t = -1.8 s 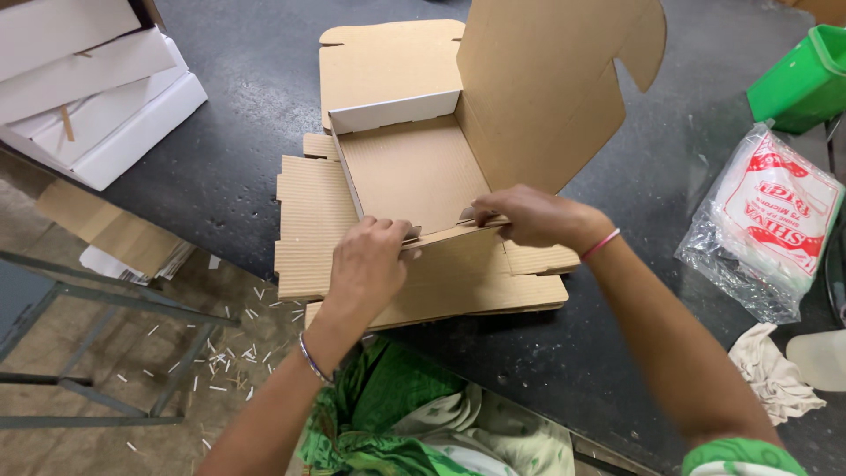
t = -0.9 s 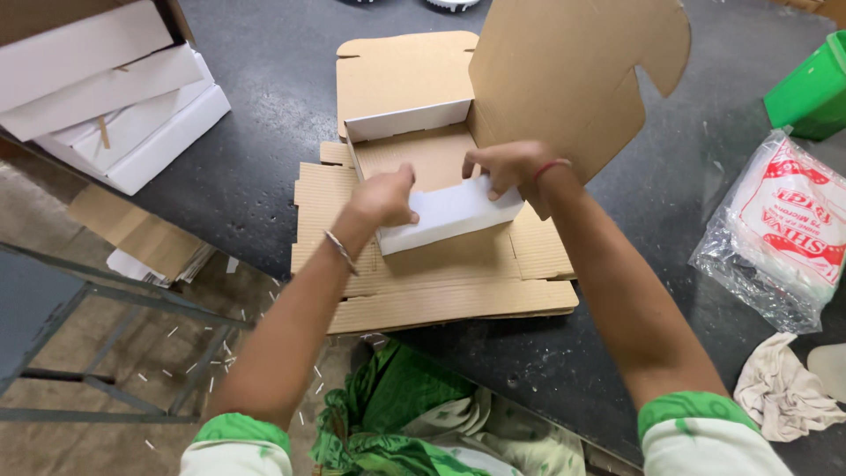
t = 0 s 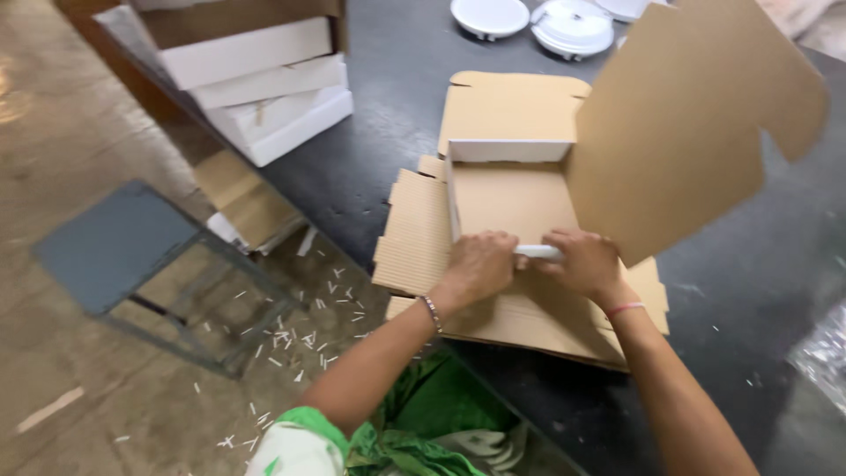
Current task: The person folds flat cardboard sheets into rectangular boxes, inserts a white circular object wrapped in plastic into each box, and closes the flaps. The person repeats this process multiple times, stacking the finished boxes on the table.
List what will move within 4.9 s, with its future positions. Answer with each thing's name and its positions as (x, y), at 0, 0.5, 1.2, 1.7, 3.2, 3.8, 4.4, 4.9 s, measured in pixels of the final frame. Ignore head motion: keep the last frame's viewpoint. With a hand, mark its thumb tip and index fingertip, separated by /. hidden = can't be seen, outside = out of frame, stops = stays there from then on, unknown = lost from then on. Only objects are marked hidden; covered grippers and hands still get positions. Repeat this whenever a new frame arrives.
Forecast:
white and brown cardboard box: (516, 198) (367, 124) (268, 22) stops
white and brown cardboard box: (509, 304) (509, 304) (509, 304) (509, 304) (526, 232) (522, 228) (531, 251) (524, 250)
left hand: (521, 258)/(507, 254) (389, 230)/(382, 224) (306, 92)/(287, 55) (321, 270)/(305, 248) (430, 274)/(431, 265) (516, 286)/(490, 244) (471, 219)/(442, 187) (492, 230)/(492, 203)
right hand: (531, 263)/(547, 248) (492, 334)/(495, 303) (583, 337)/(588, 320) (433, 308)/(462, 270) (626, 307)/(631, 280) (573, 275)/(561, 261) (597, 248)/(619, 229) (552, 246)/(579, 221)

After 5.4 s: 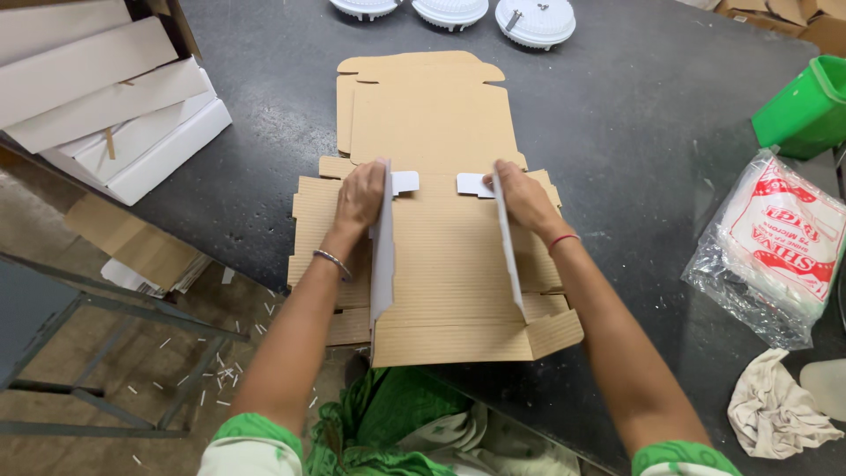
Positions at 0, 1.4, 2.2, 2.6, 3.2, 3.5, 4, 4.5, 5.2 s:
left hand: (389, 156)/(390, 171) (421, 360)/(420, 316) (287, 174)/(314, 167) (341, 146)/(369, 148) (342, 146)/(373, 146) (346, 149)/(379, 150) (350, 150)/(382, 151) (351, 149)/(378, 149) (349, 156)/(374, 179)
right hand: (500, 164)/(492, 187) (484, 384)/(482, 356) (497, 303)/(484, 294) (488, 314)/(476, 304) (517, 176)/(520, 161) (547, 186)/(549, 178) (522, 164)/(518, 162) (479, 283)/(473, 245) (483, 309)/(463, 297)

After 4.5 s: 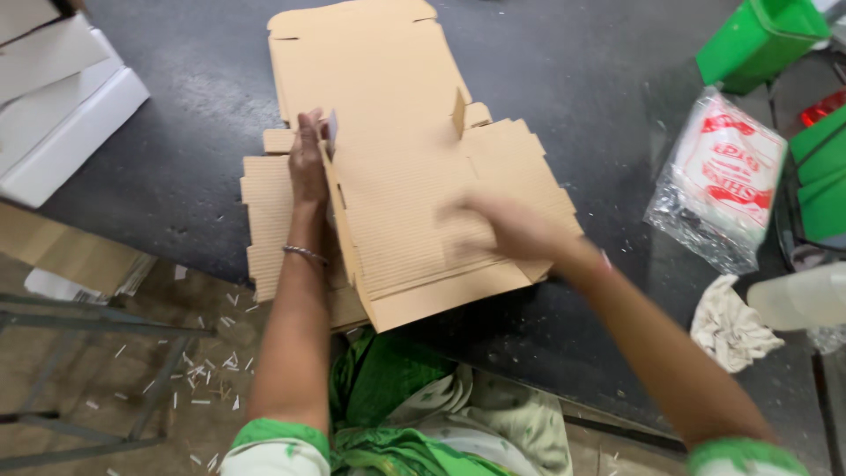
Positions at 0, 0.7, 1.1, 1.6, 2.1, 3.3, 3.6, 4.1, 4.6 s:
white and brown cardboard box: (403, 198) (416, 197) (420, 200) (434, 204) (429, 197) (446, 177) (415, 199) (370, 194) (338, 186)
left hand: (299, 117)/(329, 115) (297, 125)/(329, 149) (326, 143)/(293, 131) (364, 180)/(313, 156) (348, 187)/(298, 165) (310, 158)/(330, 135) (412, 231)/(395, 200) (367, 288)/(379, 278) (344, 267)/(340, 261)
right hand: (454, 248)/(444, 210) (461, 273)/(440, 263) (454, 281)/(417, 266) (424, 293)/(423, 287) (406, 282)/(403, 250) (463, 288)/(461, 257) (564, 241)/(535, 212) (506, 262)/(484, 241) (473, 240)/(441, 223)

